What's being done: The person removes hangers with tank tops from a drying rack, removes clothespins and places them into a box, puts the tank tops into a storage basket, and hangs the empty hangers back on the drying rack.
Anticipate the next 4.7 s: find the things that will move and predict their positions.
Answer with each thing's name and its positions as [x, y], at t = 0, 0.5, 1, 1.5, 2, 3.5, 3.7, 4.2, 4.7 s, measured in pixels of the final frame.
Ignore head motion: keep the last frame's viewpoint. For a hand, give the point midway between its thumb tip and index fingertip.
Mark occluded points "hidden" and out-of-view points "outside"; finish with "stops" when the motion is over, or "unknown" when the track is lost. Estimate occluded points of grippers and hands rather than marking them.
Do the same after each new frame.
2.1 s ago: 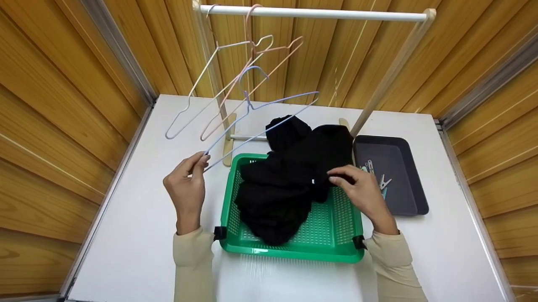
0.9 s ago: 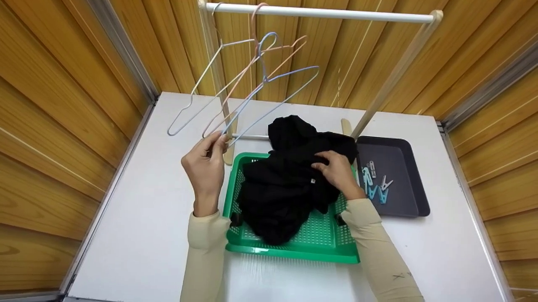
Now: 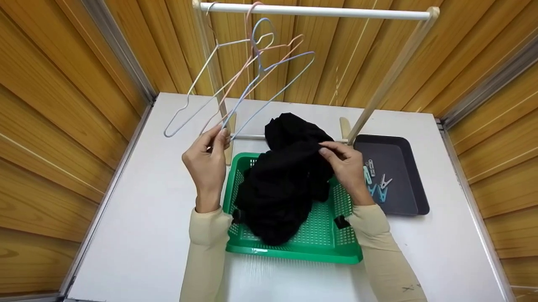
light blue wire hanger: [265, 85] [263, 78] [266, 72] [261, 64] [263, 64] [268, 69] stops
left hand: [229, 130] [230, 126] [232, 121] [233, 113] [235, 111] [242, 113] [241, 114] [240, 115] [229, 123]
right hand: [325, 150] [305, 172] [304, 156] [303, 159] [312, 145] [297, 148] [294, 154] [303, 147] [307, 158]

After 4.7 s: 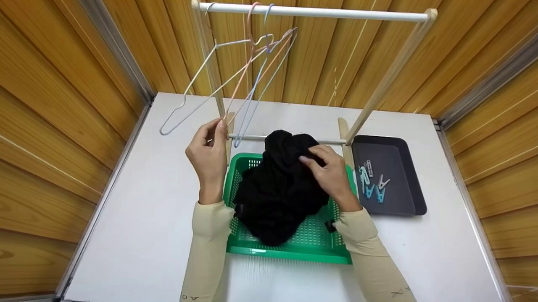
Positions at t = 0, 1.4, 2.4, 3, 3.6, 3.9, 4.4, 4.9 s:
left hand: [227, 123] [232, 164] [234, 190] [235, 184] stops
right hand: [306, 158] [299, 160] [300, 161] [299, 162] [303, 163] [306, 170] [298, 176] [288, 158]

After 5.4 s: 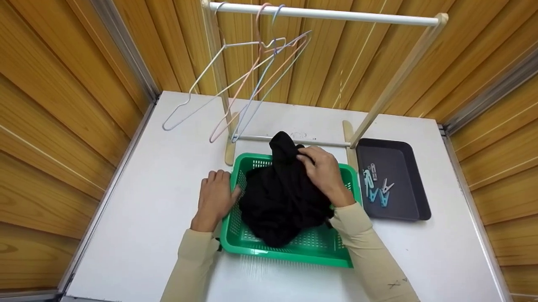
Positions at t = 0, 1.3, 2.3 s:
right hand: [300, 157] [295, 196] unknown

